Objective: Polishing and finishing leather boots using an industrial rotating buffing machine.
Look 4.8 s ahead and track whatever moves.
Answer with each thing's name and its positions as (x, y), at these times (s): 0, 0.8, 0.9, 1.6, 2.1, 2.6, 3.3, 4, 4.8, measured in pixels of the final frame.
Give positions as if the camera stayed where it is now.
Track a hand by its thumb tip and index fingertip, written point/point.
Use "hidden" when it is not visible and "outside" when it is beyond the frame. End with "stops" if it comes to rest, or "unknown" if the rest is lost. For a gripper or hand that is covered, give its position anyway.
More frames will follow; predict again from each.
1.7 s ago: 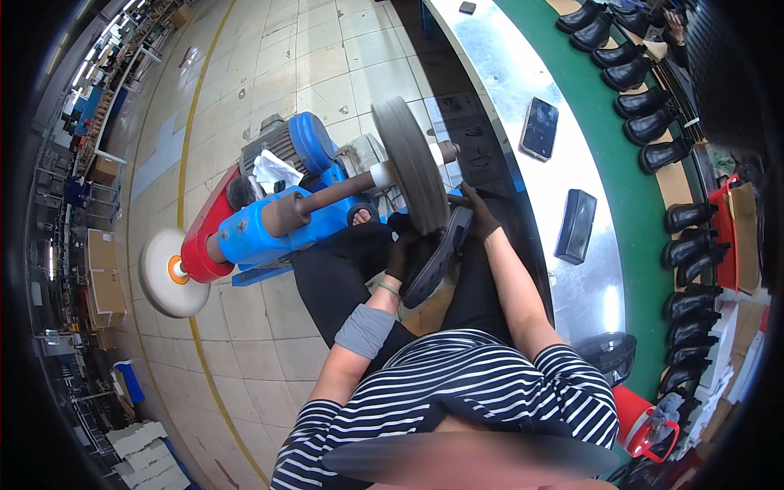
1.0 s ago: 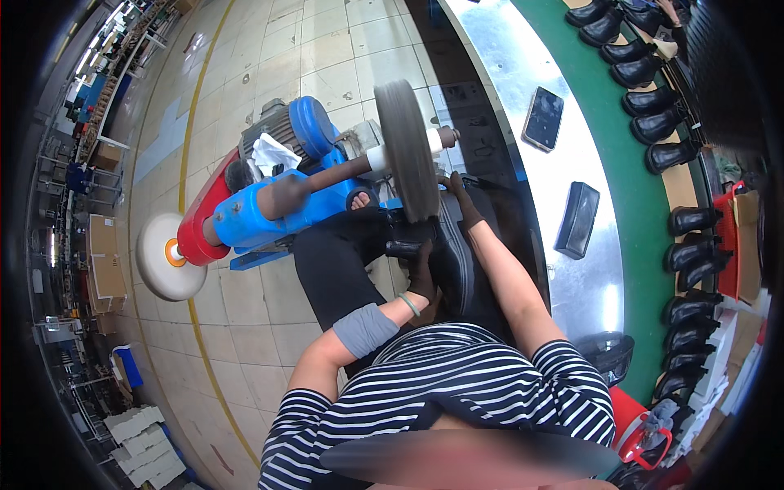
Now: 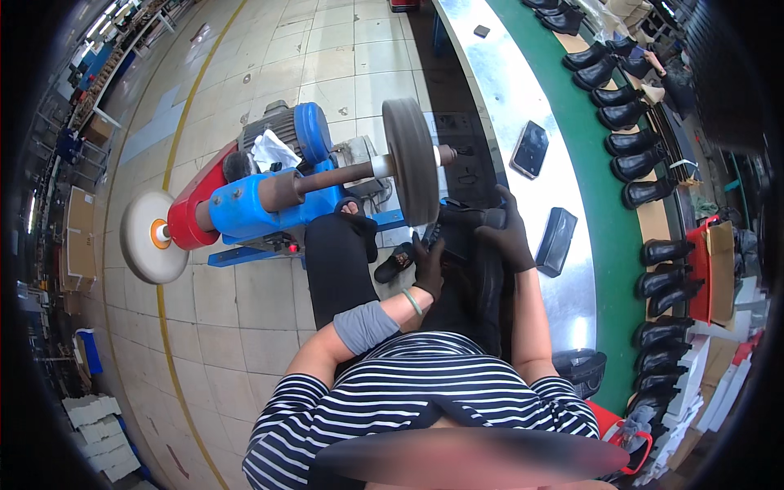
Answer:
black leather ankle boot: (475, 255) (448, 247) (451, 247) (438, 243) (428, 239) (451, 250) (414, 253) (672, 223) (672, 223)
black leather ankle boot: (648, 191) (648, 191) (648, 191) (648, 191) (648, 191) (648, 191) (648, 191) (648, 191) (671, 213)
left hand: (435, 239)/(434, 235) (411, 215)/(428, 210) (415, 216)/(432, 214) (400, 214)/(418, 207) (394, 211)/(414, 208) (408, 218)/(430, 218) (374, 231)/(381, 210) (465, 255)/(477, 252) (440, 253)/(440, 256)
right hand: (481, 232)/(497, 190) (463, 265)/(475, 235) (466, 263)/(476, 235) (458, 248)/(459, 225) (449, 249)/(448, 224) (468, 265)/(492, 245) (450, 260)/(453, 236) (643, 235)/(639, 232) (643, 205)/(648, 207)

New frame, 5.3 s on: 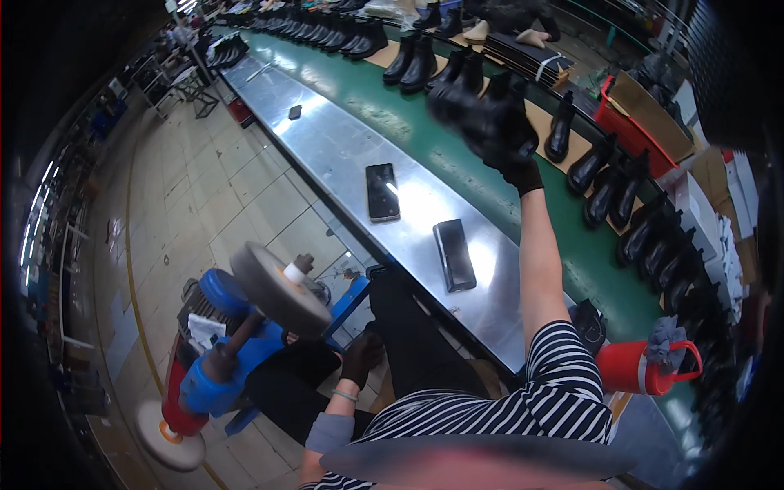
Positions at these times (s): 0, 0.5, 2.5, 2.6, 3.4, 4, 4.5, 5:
black leather ankle boot: (484, 120) (355, 339) (359, 345) (360, 348) (375, 340) (369, 359) (330, 373) (362, 373)
left hand: (367, 338)/(374, 339) (341, 327)/(342, 321) (309, 322)/(329, 307) (309, 329)/(325, 312) (335, 326)/(343, 317) (313, 332)/(330, 314) (316, 332)/(321, 322) (319, 339)/(323, 328)
right hand: (497, 157)/(490, 137) (333, 289)/(322, 305) (342, 308)/(331, 304) (336, 286)/(325, 307) (387, 368)/(380, 340) (383, 383)/(370, 362) (361, 379)/(316, 351) (398, 397)/(352, 367)

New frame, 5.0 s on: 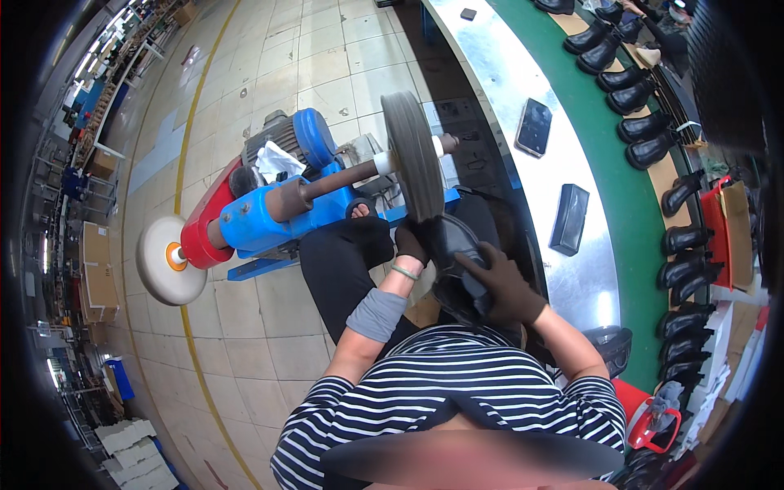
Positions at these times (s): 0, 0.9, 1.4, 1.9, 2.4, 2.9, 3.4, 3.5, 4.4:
black leather ankle boot: (458, 267) (436, 228) (436, 233) (442, 254) (441, 244) (455, 249) (472, 241) (468, 238) (448, 237)
left hand: (412, 216)/(423, 208) (430, 220)/(444, 218) (423, 224)/(438, 218) (428, 229)/(438, 230) (410, 221)/(423, 214) (430, 238)/(443, 232) (462, 247)/(458, 231) (455, 228)/(459, 225) (434, 215)/(444, 209)
right hand: (475, 307)/(462, 255) (457, 199)/(452, 191) (453, 173)/(438, 174) (460, 206)/(460, 191) (454, 177)/(429, 187) (461, 177)/(435, 189) (485, 178)/(455, 184) (488, 183)/(464, 182) (471, 273)/(475, 224)

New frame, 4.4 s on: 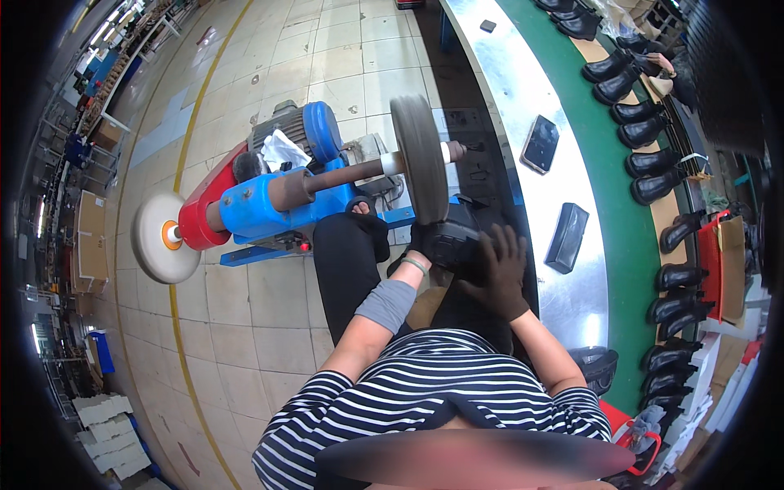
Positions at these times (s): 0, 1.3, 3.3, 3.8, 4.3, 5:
black leather ankle boot: (453, 245) (450, 245) (655, 227) (682, 244) stops
black polishing wax block: (566, 238) (566, 238) (566, 238) (566, 238) (613, 225) (445, 233)
left hand: (441, 222)/(450, 217) (410, 208)/(437, 211) (512, 269)/(529, 234) (506, 273)/(514, 269) (460, 256)/(466, 253) (449, 256)/(456, 238)
right hand: (470, 283)/(482, 236) (484, 256)/(509, 236) (588, 249)/(608, 227) (620, 256)/(634, 255) (602, 229)/(625, 232) (444, 246)/(456, 223)

